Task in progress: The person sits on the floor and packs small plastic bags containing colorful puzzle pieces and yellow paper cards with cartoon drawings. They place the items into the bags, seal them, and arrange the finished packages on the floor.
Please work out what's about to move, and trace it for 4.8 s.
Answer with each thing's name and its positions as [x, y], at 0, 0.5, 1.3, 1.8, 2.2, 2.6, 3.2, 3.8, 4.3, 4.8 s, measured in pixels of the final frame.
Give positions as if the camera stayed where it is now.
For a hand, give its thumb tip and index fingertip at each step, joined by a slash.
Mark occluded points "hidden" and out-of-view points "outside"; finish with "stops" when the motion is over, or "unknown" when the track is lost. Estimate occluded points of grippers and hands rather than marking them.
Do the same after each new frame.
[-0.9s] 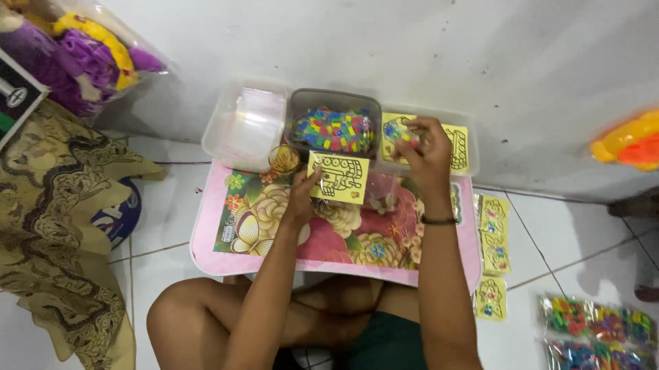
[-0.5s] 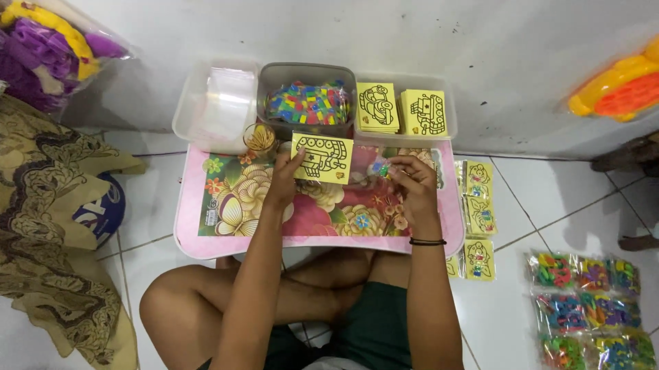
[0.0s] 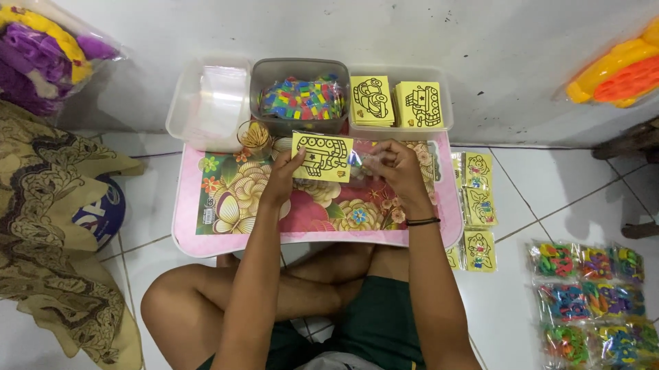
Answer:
clear plastic bag with yellow cartoon card: [322, 157] [325, 160] [331, 169] [335, 176] [335, 175] [337, 169] [318, 160] [323, 160] [327, 163] [319, 163]
small packet of colorful pieces: [359, 161] [341, 155] [330, 162] [325, 163] [326, 162] [327, 156] [305, 152] hidden hidden [306, 154]
thin wooden stick: hidden hidden hidden hidden hidden hidden hidden hidden [255, 144] [339, 129]
left hand: [303, 147]/[313, 159] [306, 151]/[316, 161] [320, 162]/[324, 165] [322, 168]/[327, 171] [314, 162]/[322, 168] [315, 158]/[325, 159] [296, 157]/[303, 150] [300, 164]/[302, 149] [300, 164]/[309, 153] [299, 157]/[308, 161]
right hand: [367, 163]/[370, 152] [350, 153]/[373, 143] [339, 163]/[342, 158] [337, 171]/[351, 170] [340, 168]/[342, 161] [346, 154]/[352, 152] [387, 136]/[386, 135] [268, 154]/[269, 143] [262, 145]/[263, 142] [358, 130]/[354, 126]

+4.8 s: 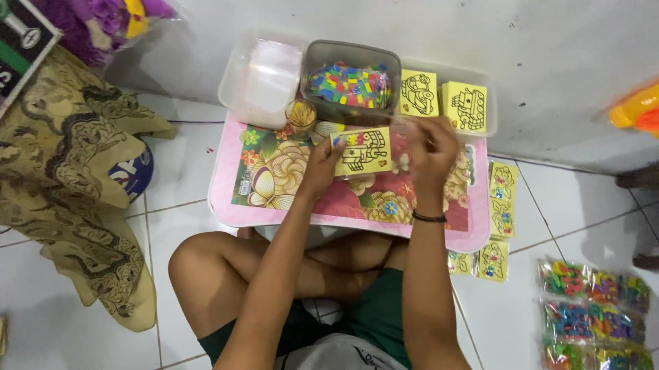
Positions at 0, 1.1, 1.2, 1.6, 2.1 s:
thin wooden stick: [392, 119] [374, 150] [372, 148] hidden hidden
left hand: [343, 142]/[350, 147] [346, 139]/[352, 155] [347, 137]/[353, 153] [353, 152]/[354, 139] [353, 151]/[351, 135]
right hand: [412, 123]/[409, 118] [381, 154]/[383, 148] [379, 153]/[380, 149] [392, 151]/[385, 148] [399, 154]/[383, 154]

